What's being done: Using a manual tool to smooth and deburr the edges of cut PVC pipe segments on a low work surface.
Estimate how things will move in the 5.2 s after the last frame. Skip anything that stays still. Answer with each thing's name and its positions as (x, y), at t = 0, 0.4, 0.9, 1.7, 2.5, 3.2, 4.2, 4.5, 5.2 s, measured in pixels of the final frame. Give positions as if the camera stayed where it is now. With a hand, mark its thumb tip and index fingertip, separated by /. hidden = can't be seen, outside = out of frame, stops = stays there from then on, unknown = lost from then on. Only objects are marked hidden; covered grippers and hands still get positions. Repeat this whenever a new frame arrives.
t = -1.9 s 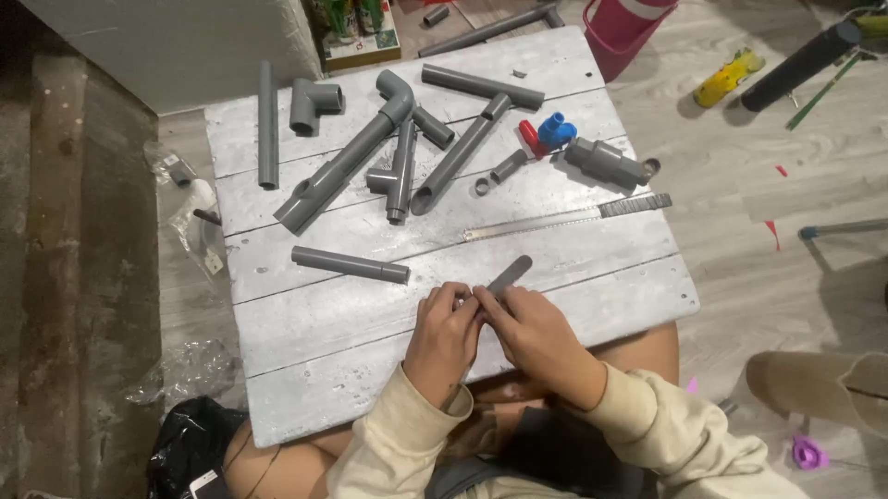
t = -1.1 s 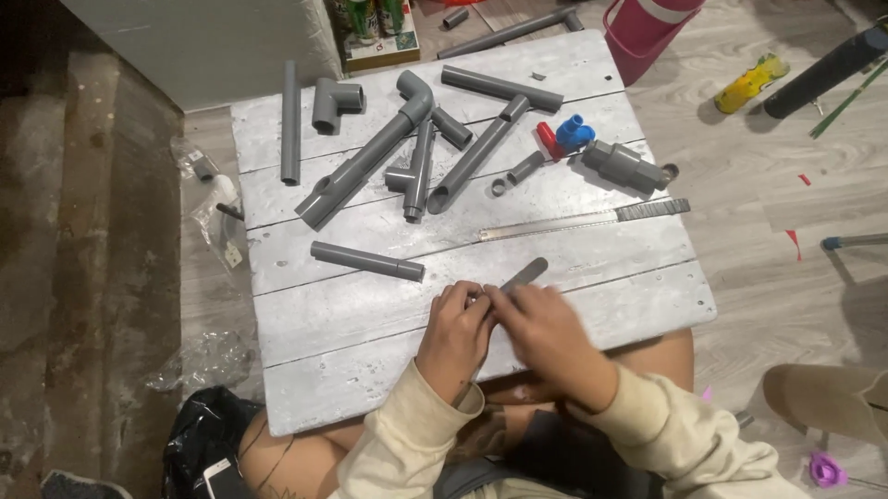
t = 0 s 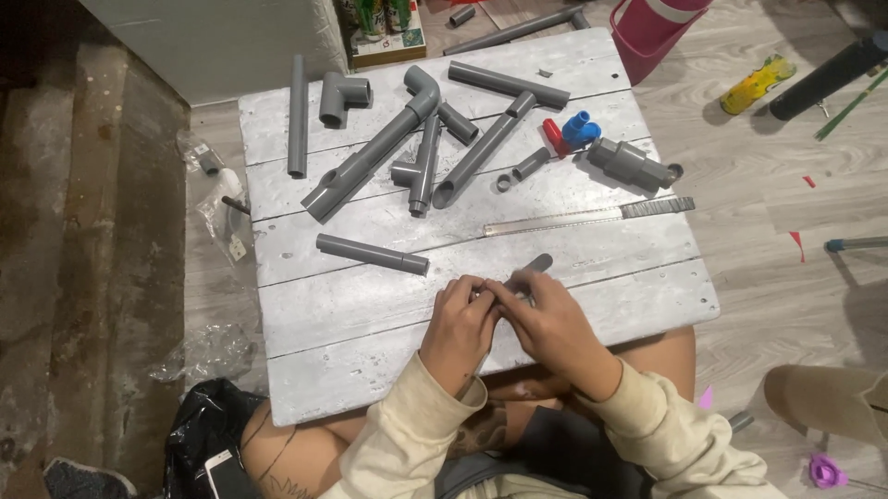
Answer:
flat grey file with rounded tip: (531, 269) (507, 286) (508, 288) (524, 273) (512, 283) (513, 282) (506, 286) stops
short grey PVC pipe piece: hidden hidden hidden (512, 286) (574, 248) (572, 280) (508, 316) stops
left hand: (496, 308)/(498, 296) (505, 307)/(501, 287) (504, 305)/(500, 286) (504, 306)/(499, 286) (503, 306)/(498, 285) (507, 308)/(502, 285) (509, 325)/(500, 322) (510, 327)/(495, 324) (502, 317)/(502, 321)
right hand: (499, 304)/(488, 280) (506, 294)/(498, 274) (508, 281)/(514, 280) (509, 293)/(517, 295) (570, 250)/(565, 255) (588, 268)/(551, 275) (517, 318)/(509, 296) (514, 324)/(509, 305) (514, 330)/(519, 309)

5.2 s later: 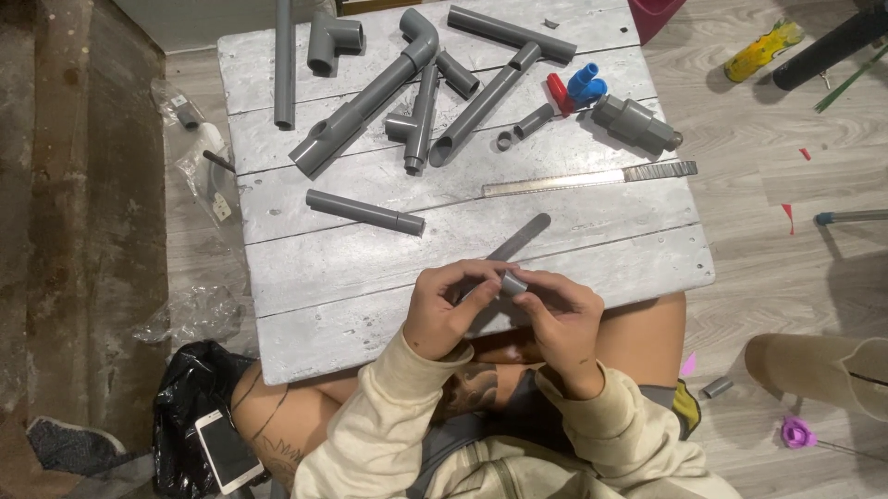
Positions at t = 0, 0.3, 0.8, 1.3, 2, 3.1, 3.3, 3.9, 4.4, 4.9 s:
short grey PVC pipe piece: (513, 283) (515, 281) (546, 241) (529, 246) (537, 242) hidden hidden hidden hidden hidden
left hand: (504, 278)/(503, 283) (508, 280)/(504, 283) (499, 269)/(495, 256) stops
right hand: (513, 294)/(518, 273) (518, 282)/(518, 267) (537, 245)/(543, 227) (525, 246)/(519, 227) (537, 240)/(536, 218) (519, 250)/(520, 253) (524, 256)/(522, 254) (514, 266)/(523, 270) (516, 260)/(525, 264) (536, 251)/(541, 247)

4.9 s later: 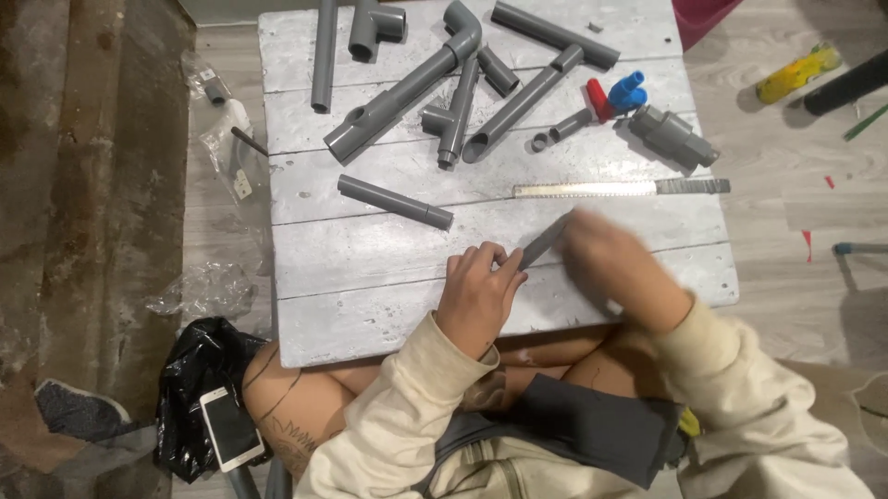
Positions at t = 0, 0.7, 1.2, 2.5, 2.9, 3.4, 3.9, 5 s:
flat grey file with rounded tip: (536, 248) (535, 246) (537, 247) (555, 233) (543, 250) (540, 253) (540, 251) (546, 245)
short grey PVC pipe piece: hidden (577, 227) (602, 232) hidden (585, 223) (582, 227) (585, 225) hidden
right hand: (560, 256)/(566, 252) (567, 229)/(576, 232) (607, 231)/(605, 229) (535, 253)/(524, 245) (558, 231)/(550, 220) (555, 239)/(545, 226) (559, 236)/(549, 222) (538, 264)/(521, 247)

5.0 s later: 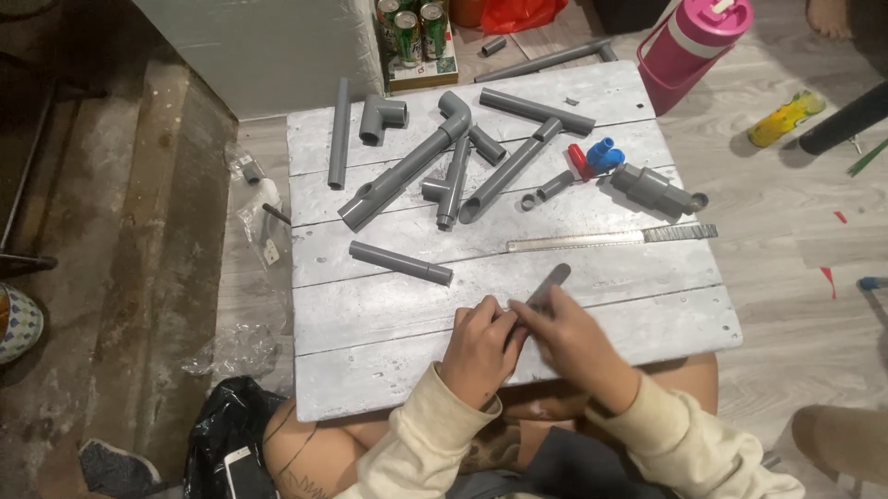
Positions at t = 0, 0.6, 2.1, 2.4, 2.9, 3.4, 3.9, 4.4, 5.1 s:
right hand: (535, 312)/(517, 296) (550, 289)/(537, 276) (537, 320)/(518, 306) (528, 312)/(513, 299) (543, 311)/(527, 296) (548, 303)/(536, 289) (558, 289)/(547, 274) (557, 279)/(550, 266) (535, 303)/(523, 290)

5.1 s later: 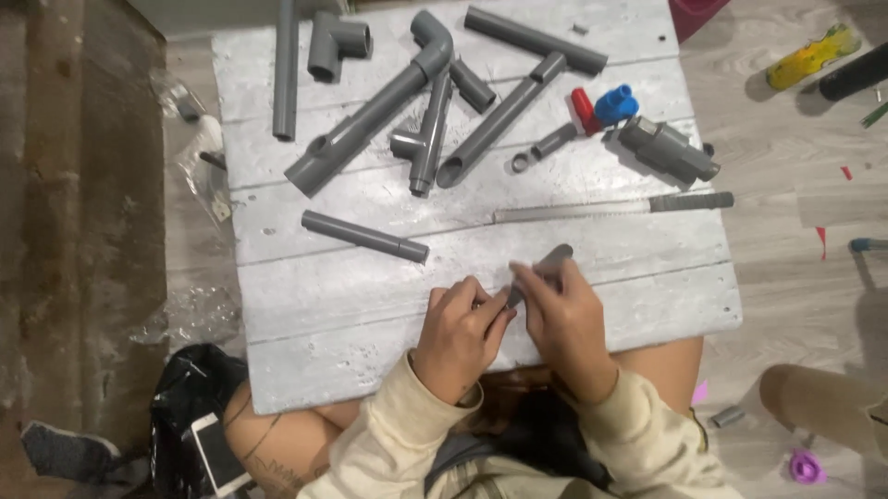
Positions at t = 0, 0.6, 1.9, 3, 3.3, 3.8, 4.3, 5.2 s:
flat grey file with rounded tip: (542, 269) (529, 289) (542, 272) (520, 294) (521, 294) (529, 286) (526, 285) (522, 285)
short grey PVC pipe piece: hidden hidden hidden hidden hidden (588, 267) (564, 285) hidden
right hand: (524, 281)/(511, 268) (540, 271)/(526, 257) (522, 286)/(510, 281) (530, 279)/(516, 272) (532, 265)/(520, 259) (590, 279)/(600, 260) (581, 280)/(566, 283) (538, 263)/(541, 249)

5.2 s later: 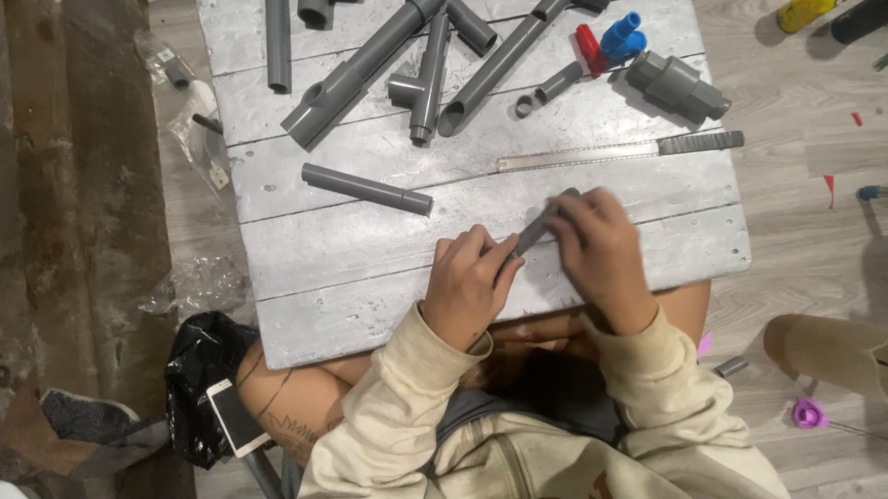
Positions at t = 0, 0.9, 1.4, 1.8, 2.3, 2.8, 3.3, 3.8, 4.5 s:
flat grey file with rounded tip: (531, 233) (527, 241) (541, 224) (537, 237) (537, 237) (537, 237) (522, 250) (558, 236) (498, 244)
short grey PVC pipe piece: hidden hidden (526, 253) (520, 253) (520, 253) (481, 266) (472, 254) (490, 259) (479, 252)
thin saw blade with dark handle: (620, 152) (620, 152) (620, 152) (620, 152) (620, 171) (622, 196) stops
left hand: (520, 260)/(515, 241) (519, 262)/(513, 247) (524, 267)/(525, 228) (527, 262)/(525, 231) (517, 260)/(526, 229) (465, 258)/(507, 257) (455, 247)/(482, 236) (509, 270)/(504, 246) (490, 251)/(494, 230)
right hand: (546, 214)/(549, 199) (540, 227)/(542, 216) (523, 255)/(535, 238) (582, 207)/(589, 195) (584, 183)/(580, 163) (580, 187)/(578, 170) (534, 237)/(546, 210) (576, 252)/(588, 249) (524, 267)/(505, 229)

